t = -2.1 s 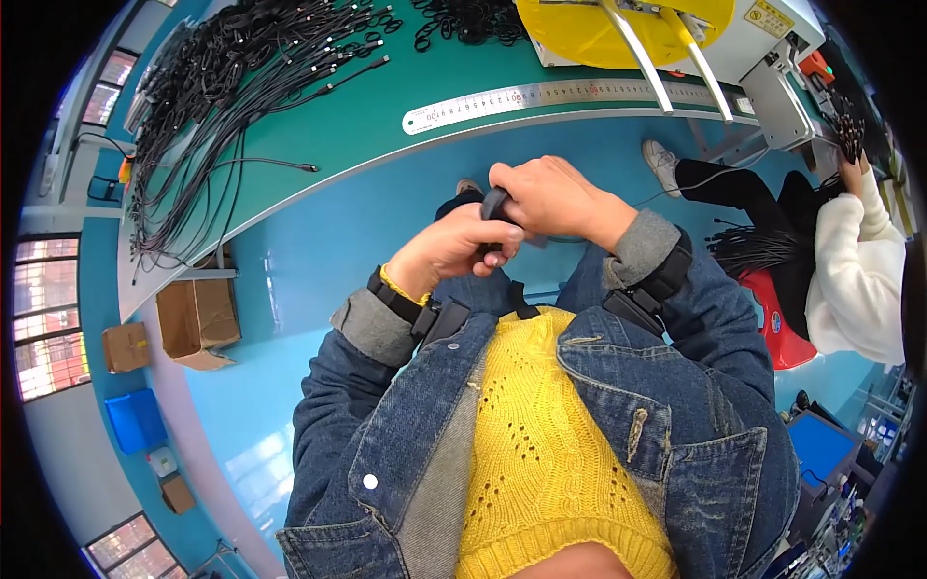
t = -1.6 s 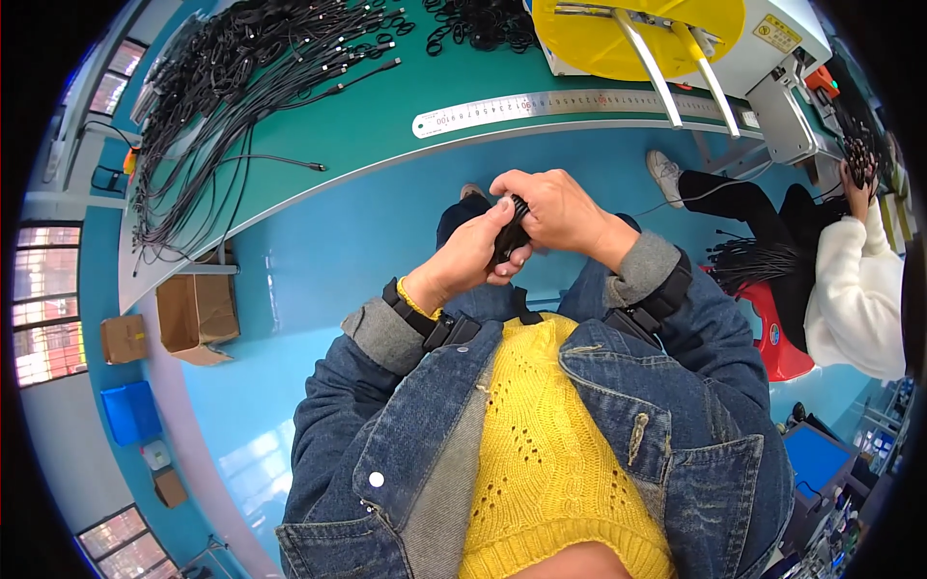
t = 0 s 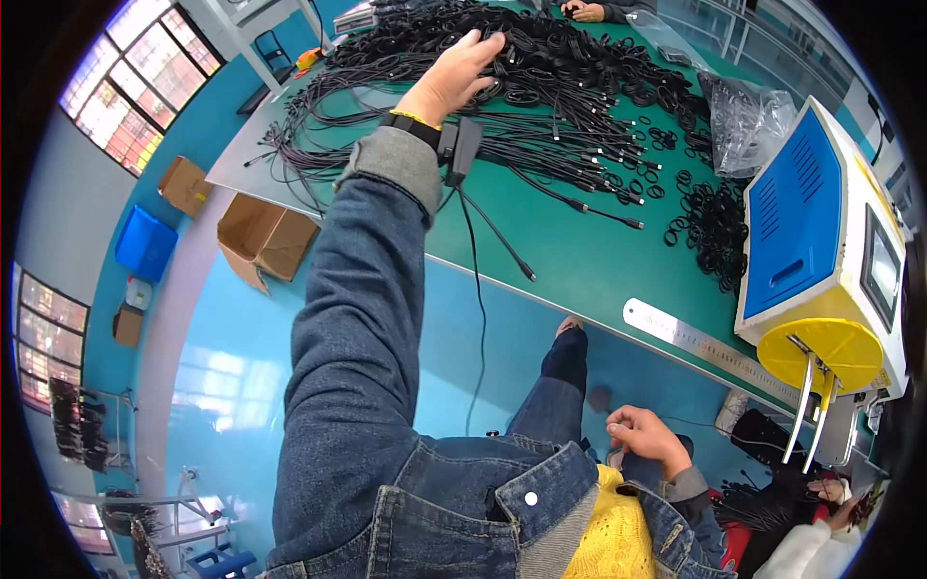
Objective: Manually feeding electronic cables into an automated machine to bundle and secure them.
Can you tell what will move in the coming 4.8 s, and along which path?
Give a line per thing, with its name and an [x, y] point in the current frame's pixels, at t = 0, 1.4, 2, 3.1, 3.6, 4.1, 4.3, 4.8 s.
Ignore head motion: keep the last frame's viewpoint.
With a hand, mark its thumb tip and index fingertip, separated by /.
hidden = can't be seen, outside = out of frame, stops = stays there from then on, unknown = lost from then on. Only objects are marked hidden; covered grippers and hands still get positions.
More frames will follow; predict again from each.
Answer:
black cable: hidden [572, 379] [705, 444] [780, 344] [795, 398] [805, 414] [816, 425] [810, 416]
left hand: [491, 55]/[501, 57] [583, 394]/[596, 376] [722, 469]/[731, 462] [791, 367]/[799, 358] [781, 405]/[795, 391] [770, 426]/[785, 409] [791, 439]/[809, 426] [798, 429]/[830, 401]
right hand: [609, 430]/[609, 429] [647, 435]/[648, 431] [774, 501]/[787, 493] [802, 395]/[802, 401] [744, 447]/[740, 455] [754, 442]/[751, 447] [788, 451]/[791, 447] [793, 436]/[824, 408]

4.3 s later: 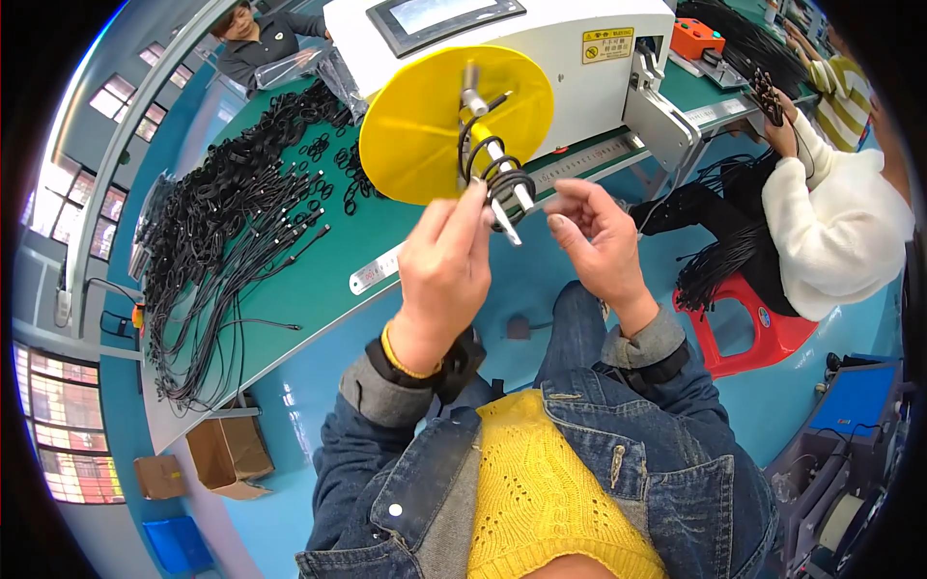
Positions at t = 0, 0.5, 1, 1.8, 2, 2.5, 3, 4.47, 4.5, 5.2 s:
black cable: [497, 174] [504, 173] [509, 179] [519, 189] [545, 222] [457, 333] [462, 374] [312, 242] [313, 235] [328, 214]
left hand: [489, 216]/[481, 188] [496, 199]/[469, 148] [497, 198]/[466, 155] [515, 208]/[492, 201] [534, 246]/[514, 236] [440, 303]/[454, 301] [479, 365]/[484, 375] [333, 243]/[332, 243] [336, 234]/[335, 235] [353, 215]/[346, 211]
right hand: [554, 213]/[557, 207] [531, 202]/[541, 143] [527, 214]/[519, 133] [522, 206]/[529, 166] [536, 236]/[549, 201] [464, 312]/[461, 300] [468, 351]/[461, 334] [367, 204]/[364, 198] [367, 206]/[365, 200] [372, 204]/[373, 199]

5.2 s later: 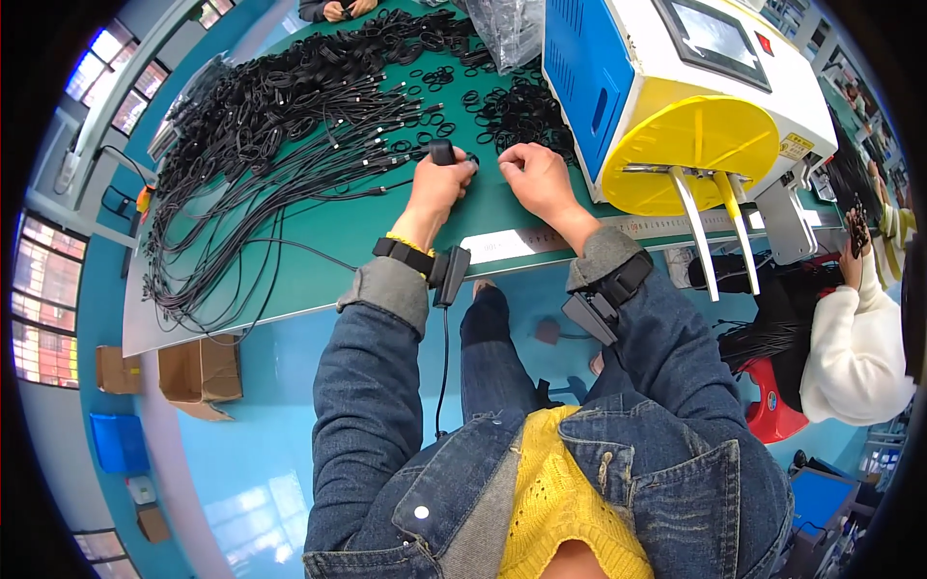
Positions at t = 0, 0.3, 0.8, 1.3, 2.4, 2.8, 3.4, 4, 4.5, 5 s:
black cable: [442, 153] [441, 159] [436, 160] [463, 155] [440, 161] [484, 244] [542, 294] [531, 304] [535, 314] hidden
black rubber band: hidden hidden [525, 184] [499, 166] [526, 197] [531, 260] [549, 277] hidden hidden hidden
left hand: [473, 166]/[464, 158] [474, 159]/[463, 153] [468, 172]/[459, 163] [496, 174]/[488, 164] [481, 176]/[475, 168] [516, 259]/[512, 245] [558, 320]/[554, 309] [560, 330]/[554, 298] [555, 336]/[547, 333] [348, 146]/[355, 144]
right hand: [504, 165]/[504, 159] [483, 172]/[484, 167] [522, 164]/[520, 168] [518, 162]/[516, 165] [530, 199]/[530, 202] [544, 257]/[540, 261] [567, 304]/[547, 260] [564, 303]/[556, 294] [511, 328]/[539, 303] [543, 336]/[551, 329]

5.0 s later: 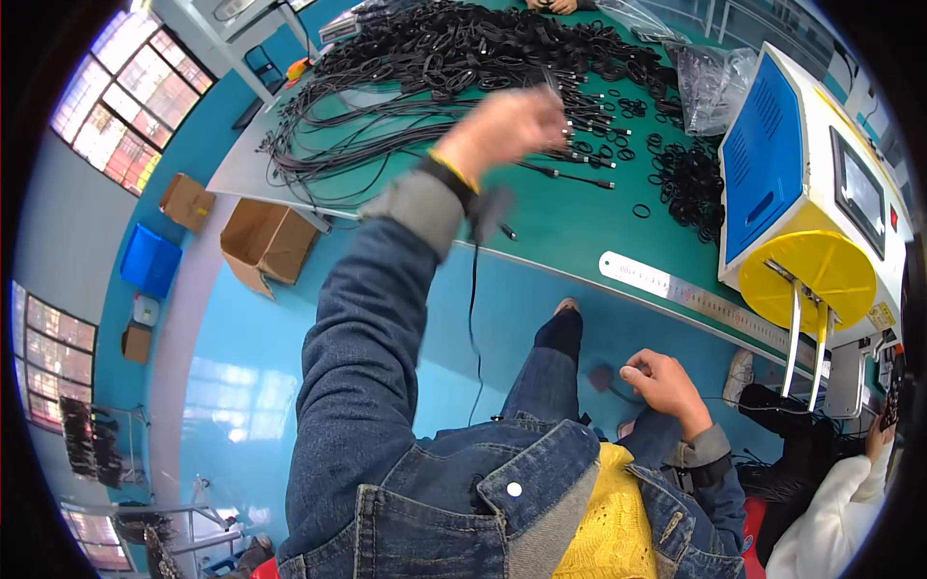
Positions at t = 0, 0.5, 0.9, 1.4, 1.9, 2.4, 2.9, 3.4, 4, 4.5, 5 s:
black cable: hidden [447, 137] [453, 98] [593, 310] [725, 383] [551, 266] [457, 232] [446, 224] [424, 222] [460, 286] [487, 276]
coiled black cable: hidden hidden hidden hidden hidden hidden hidden [511, 22] [456, 159] [509, 234] [534, 213]
left hand: [563, 123]/[565, 125] [454, 142]/[455, 132] [454, 110]/[459, 99] [600, 331]/[614, 325] [762, 428]/[789, 425] [531, 155]/[543, 149] [438, 192]/[445, 194] [439, 205]/[443, 204] [400, 160]/[419, 161] [506, 221]/[511, 220] [526, 213]/[534, 205]
right hand: [626, 371]/[632, 370] [616, 380]/[622, 376] [653, 364]/[677, 326] [657, 455]/[651, 438] [804, 437]/[819, 423] [634, 349]/[647, 322] [552, 65]/[554, 65] [517, 22]/[514, 17] [476, 141]/[466, 161] [525, 212]/[520, 238] [550, 220]/[542, 221]

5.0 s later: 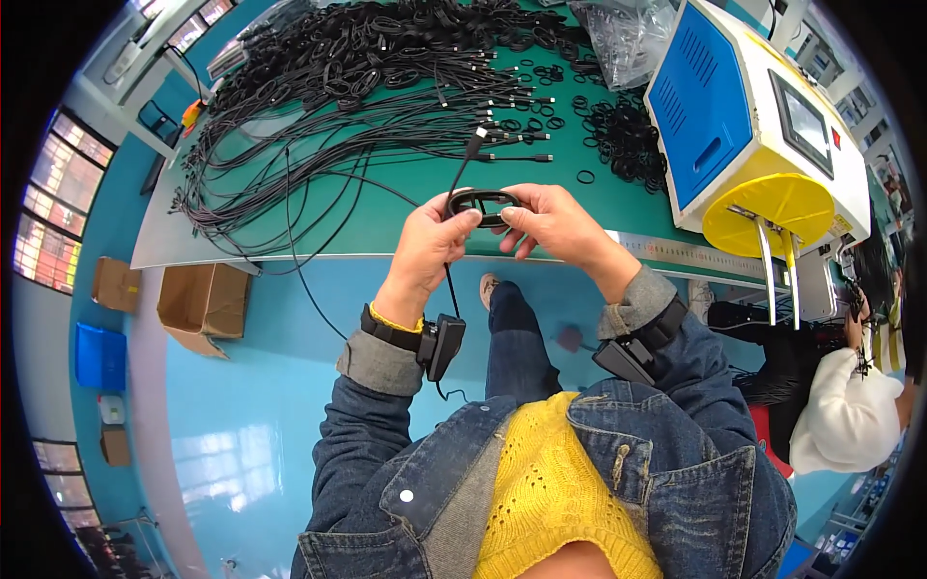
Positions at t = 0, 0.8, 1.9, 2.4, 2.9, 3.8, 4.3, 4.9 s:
black cable: [450, 287] [443, 280] [462, 279] [432, 290] [457, 309] [577, 329] [557, 388] [627, 386]
coiled black cable: [482, 208] [443, 205] [438, 207] [463, 168] hidden hidden hidden hidden
left hand: [475, 210]/[479, 199] [421, 200]/[432, 180] [431, 228]/[460, 185] [382, 199]/[410, 199] [422, 214]/[454, 223] [599, 313]/[614, 335] [630, 286]/[646, 312] [703, 301]/[699, 311]
right hand: [502, 212]/[492, 214] [467, 201]/[450, 217] [461, 210]/[443, 230] [478, 167]/[481, 179] [417, 150]/[393, 56] unknown

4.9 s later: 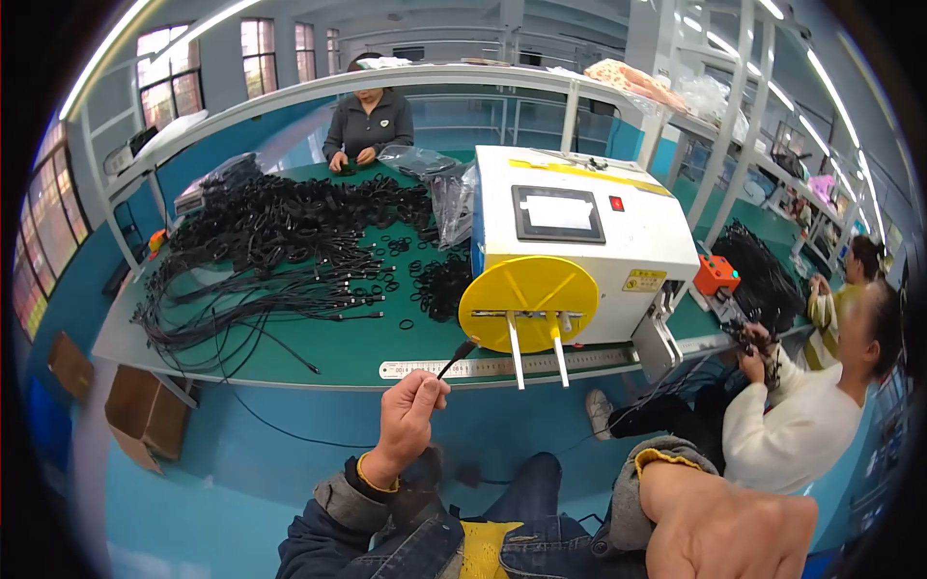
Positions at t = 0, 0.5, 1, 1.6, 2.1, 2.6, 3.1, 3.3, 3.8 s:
black cable: [380, 443] [387, 422] [481, 358] [491, 327] [488, 333] [486, 345] [534, 357] [540, 357] [546, 365]
left hand: [431, 379]/[443, 390] [474, 375]/[481, 380] [534, 348]/[533, 346] [521, 325]/[518, 322] [514, 328]/[515, 324] [499, 343]/[501, 334] [506, 373]/[510, 355] [507, 384]/[511, 365] [541, 382]/[545, 360]

